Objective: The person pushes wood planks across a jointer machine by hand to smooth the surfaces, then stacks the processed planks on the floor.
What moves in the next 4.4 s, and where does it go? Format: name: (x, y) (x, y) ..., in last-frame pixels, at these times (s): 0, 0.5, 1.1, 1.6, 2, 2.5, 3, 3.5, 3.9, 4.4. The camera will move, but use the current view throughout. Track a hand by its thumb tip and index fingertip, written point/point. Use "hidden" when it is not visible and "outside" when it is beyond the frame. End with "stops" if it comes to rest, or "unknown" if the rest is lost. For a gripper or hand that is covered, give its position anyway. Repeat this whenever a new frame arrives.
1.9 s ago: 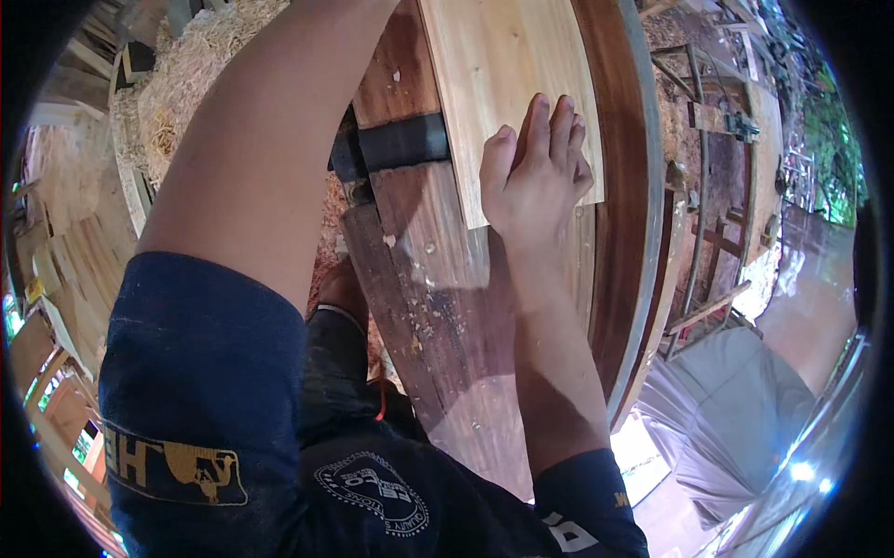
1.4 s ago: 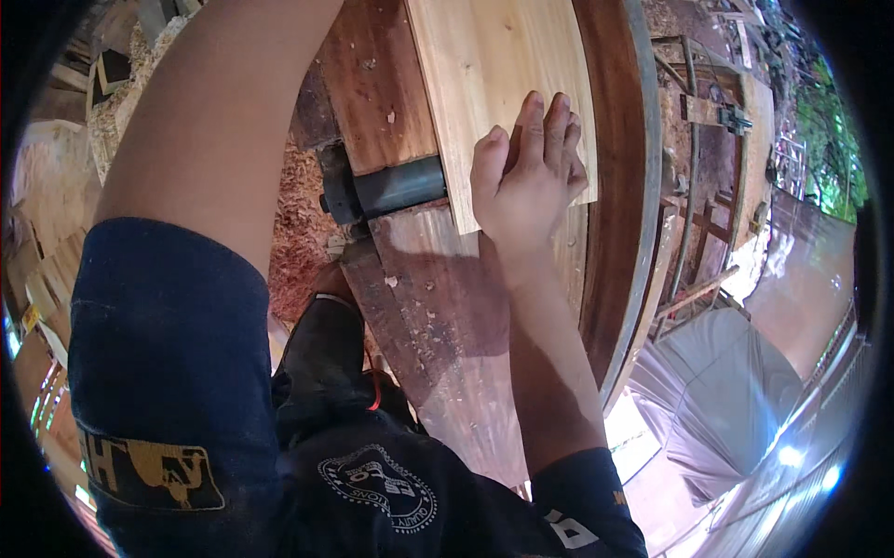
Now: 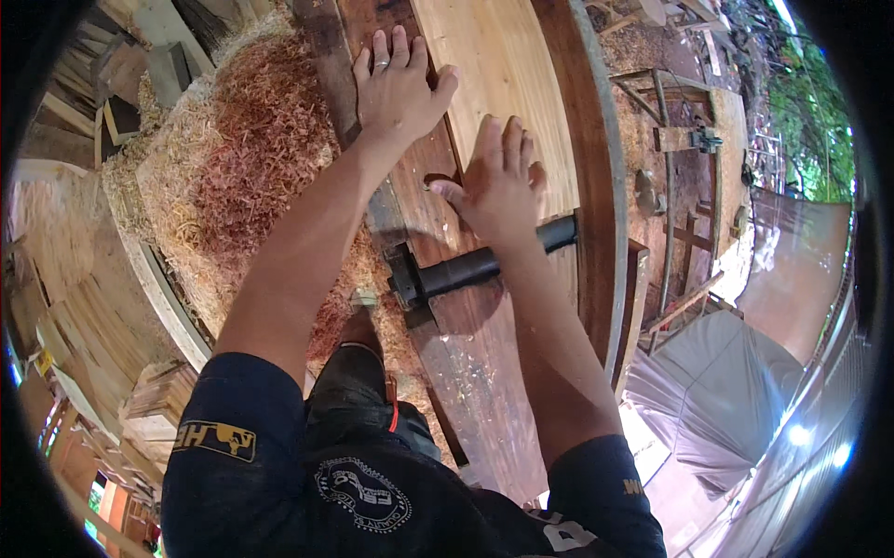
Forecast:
pale wooden plank: (492, 63) (491, 49) (569, 80) (483, 356) (537, 460) (567, 526) (533, 514) (501, 442) (538, 413) (537, 399)
left hand: (444, 65)/(412, 30) (459, 77)/(441, 40) (459, 56)/(441, 23) (441, 303)/(441, 280) (531, 468)/(538, 438) (553, 546)/(570, 546) (518, 528)/(537, 532) (477, 462)/(494, 469) (518, 409)/(534, 389) (544, 364)/(548, 339)
right hand: (439, 179)/(505, 120) (459, 169)/(490, 120) (614, 181)/(639, 176) (514, 474)/(537, 474) (514, 494)/(519, 480) (587, 527)/(592, 496) (558, 523)/(566, 507) (501, 493)/(496, 489) (524, 465)/(527, 460) (533, 445)/(545, 434)

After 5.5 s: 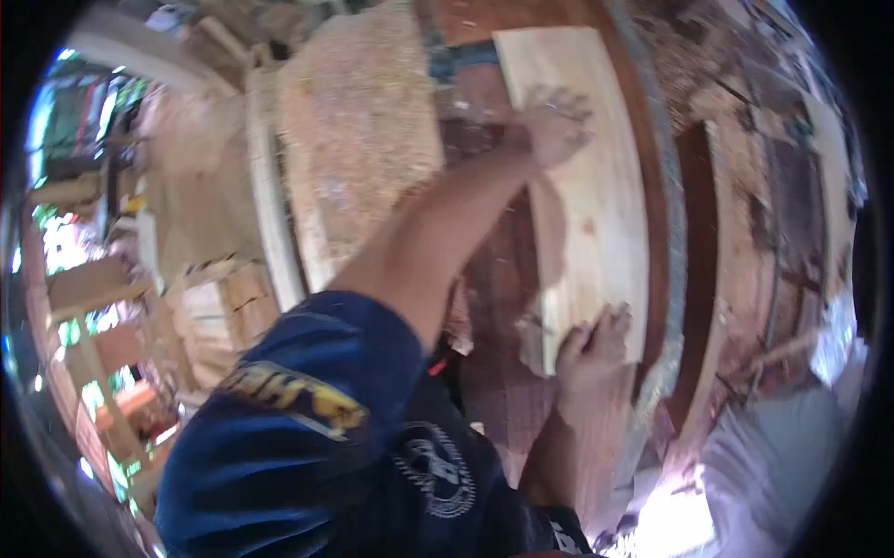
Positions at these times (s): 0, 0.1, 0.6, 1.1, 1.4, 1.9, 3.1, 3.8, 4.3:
pale wooden plank: (590, 193) (592, 188) (598, 170) (585, 146) (584, 125) (576, 101) (550, 31) (543, 6) (541, 0)
left hand: (586, 134)/(587, 111) (588, 132)/(588, 112) (595, 122)/(596, 101) (582, 91)/(582, 69) (576, 73)/(574, 52) (565, 48)/(568, 29) outside outside outside
right hand: (588, 321)/(609, 302) (593, 318)/(615, 300) (599, 301)/(620, 287) (591, 272)/(614, 255) (591, 248)/(612, 233) (587, 219)/(611, 202) (571, 105)/(594, 92) (557, 58)/(581, 49) (552, 50)/(581, 40)

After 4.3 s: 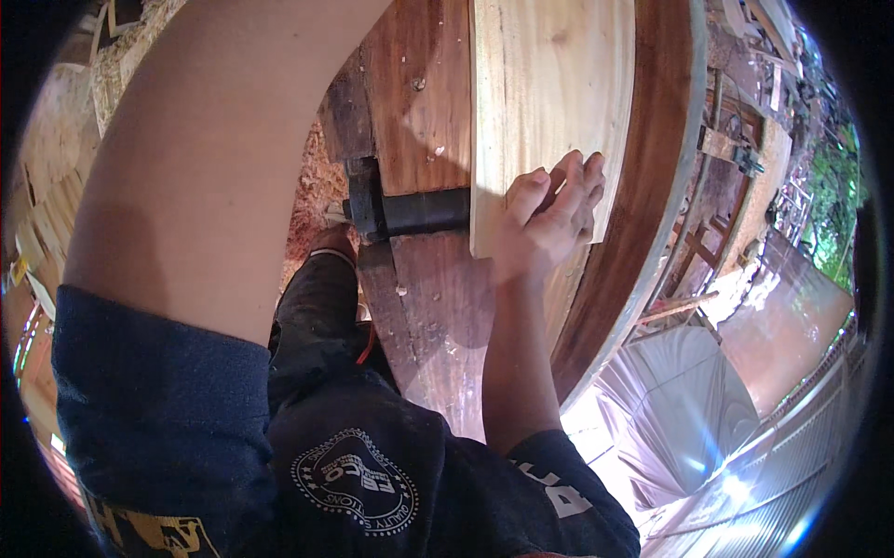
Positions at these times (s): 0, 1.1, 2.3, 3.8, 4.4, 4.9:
pale wooden plank: (553, 53) (554, 26) outside (572, 4) outside (682, 10)
right hand: (535, 172)/(580, 153) (469, 101)/(572, 54) (472, 66)/(567, 16) (449, 81)/(552, 32) (545, 73)/(610, 5) (699, 105)/(731, 117)

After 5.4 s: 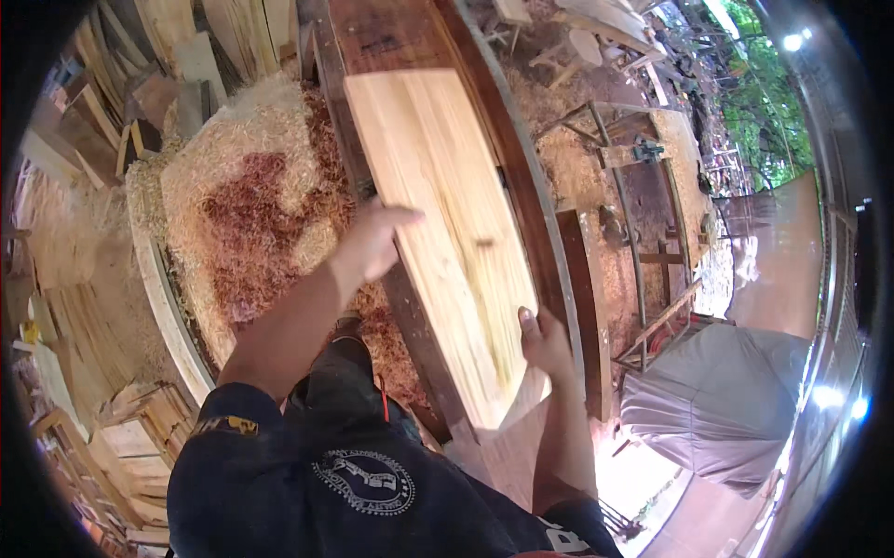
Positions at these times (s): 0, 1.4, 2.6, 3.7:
pale wooden plank: (450, 237) (496, 461) (495, 320) (501, 302)
left hand: (428, 203)/(426, 194) (484, 384)/(483, 374) unknown
right hand: (523, 309)/(519, 321) (457, 457)/(443, 451) (506, 422)/(518, 434) (502, 386)/(515, 370)

